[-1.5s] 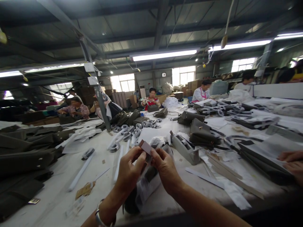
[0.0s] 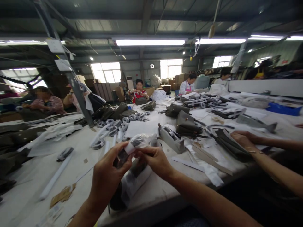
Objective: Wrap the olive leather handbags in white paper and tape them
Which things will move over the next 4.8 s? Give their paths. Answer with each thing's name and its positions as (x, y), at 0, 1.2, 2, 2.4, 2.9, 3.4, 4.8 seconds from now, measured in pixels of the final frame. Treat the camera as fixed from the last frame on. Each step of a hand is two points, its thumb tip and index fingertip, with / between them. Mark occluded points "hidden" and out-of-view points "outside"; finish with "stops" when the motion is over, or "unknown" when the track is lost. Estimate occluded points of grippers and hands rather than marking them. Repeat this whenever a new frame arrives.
olive handbag wrapped in white paper: (134, 177) (136, 167) (129, 176) (130, 178) (134, 175) (132, 176) (137, 164)
left hand: (128, 155)/(126, 143) (126, 151)/(119, 142) (127, 155)/(122, 145) (127, 157)/(122, 146) (130, 162)/(127, 150) (131, 161)/(128, 151) (79, 175)/(76, 176)
right hand: (140, 151)/(137, 151) (181, 143)/(184, 147) (129, 150)/(130, 160) (131, 157)/(125, 156) (130, 155)/(130, 162) (137, 154)/(133, 156) (150, 182)/(149, 182)

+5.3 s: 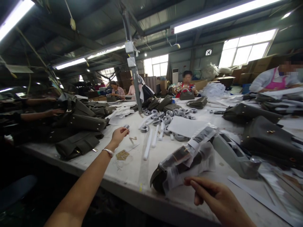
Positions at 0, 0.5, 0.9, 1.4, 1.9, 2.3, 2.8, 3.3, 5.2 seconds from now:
olive handbag wrapped in white paper: (184, 164) (184, 164) (184, 164) (184, 164) (185, 166) (188, 166) (188, 166) (188, 166) (202, 165)
brown and white hang tag with string: (133, 141) (140, 149) (175, 163) (204, 214) (192, 204) (177, 199) (163, 176) (164, 158) hidden
left hand: (129, 128)/(129, 129) (142, 117)/(143, 111) (176, 133)/(175, 121) (171, 153)/(172, 150) (176, 164)/(175, 165) (158, 155)/(158, 158) (161, 158)/(163, 152) (156, 154)/(163, 151) unknown
right hand: (191, 183)/(185, 181) (168, 164)/(162, 150) (171, 165)/(167, 148) (186, 172)/(180, 172) (178, 164)/(172, 163) (179, 180)/(178, 169) (170, 178)/(169, 170) (173, 165)/(170, 158) (223, 198)/(217, 192)

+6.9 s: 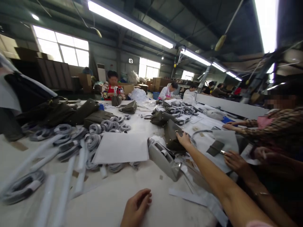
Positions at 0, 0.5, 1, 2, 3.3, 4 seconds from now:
olive handbag with gold clasp: (175, 136) (179, 134) (182, 117) outside outside outside
right hand: (177, 133)/(183, 132) (184, 123)/(185, 126) (197, 93)/(193, 100) outside outside outside

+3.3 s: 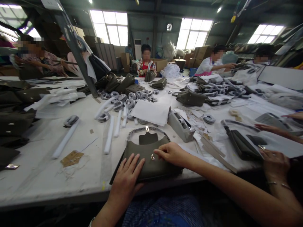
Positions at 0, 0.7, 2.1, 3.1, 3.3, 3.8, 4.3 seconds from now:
white wrapping paper sheet: (151, 112) (151, 112) (150, 134) (149, 158) (150, 158) (148, 158) (146, 158)
left hand: (139, 179)/(145, 160) (143, 183)/(152, 169) (151, 179)/(156, 165) (152, 194)/(155, 185) (154, 173)/(156, 164) (148, 168)/(148, 156) (145, 168)/(150, 158)
right hand: (154, 152)/(159, 161) (166, 184)/(157, 167) (160, 146)/(154, 143) (153, 174)/(145, 157) (153, 173)/(146, 157) (156, 168)/(152, 163) (155, 169)/(154, 167)

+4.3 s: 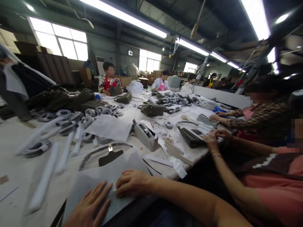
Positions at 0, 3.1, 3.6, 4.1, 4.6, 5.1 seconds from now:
olive handbag with gold clasp: (109, 192) hidden hidden (116, 196) (119, 190) (119, 190)
white wrapping paper sheet: (107, 188) hidden hidden (118, 180) (115, 185) (108, 188)
right hand: (118, 200)/(117, 196) (193, 132)/(187, 128) unknown

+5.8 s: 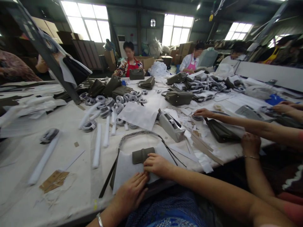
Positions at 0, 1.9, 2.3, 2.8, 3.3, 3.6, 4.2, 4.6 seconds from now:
folded white padding strip: hidden (183, 110) (195, 111) (160, 142) (142, 172) stops
right hand: (146, 171)/(146, 171) (184, 113)/(186, 108) (197, 115)/(198, 110) (181, 154)/(171, 140) (159, 177)/(148, 166) (149, 178)/(141, 169) (150, 178)/(142, 168) (161, 180)/(155, 175)

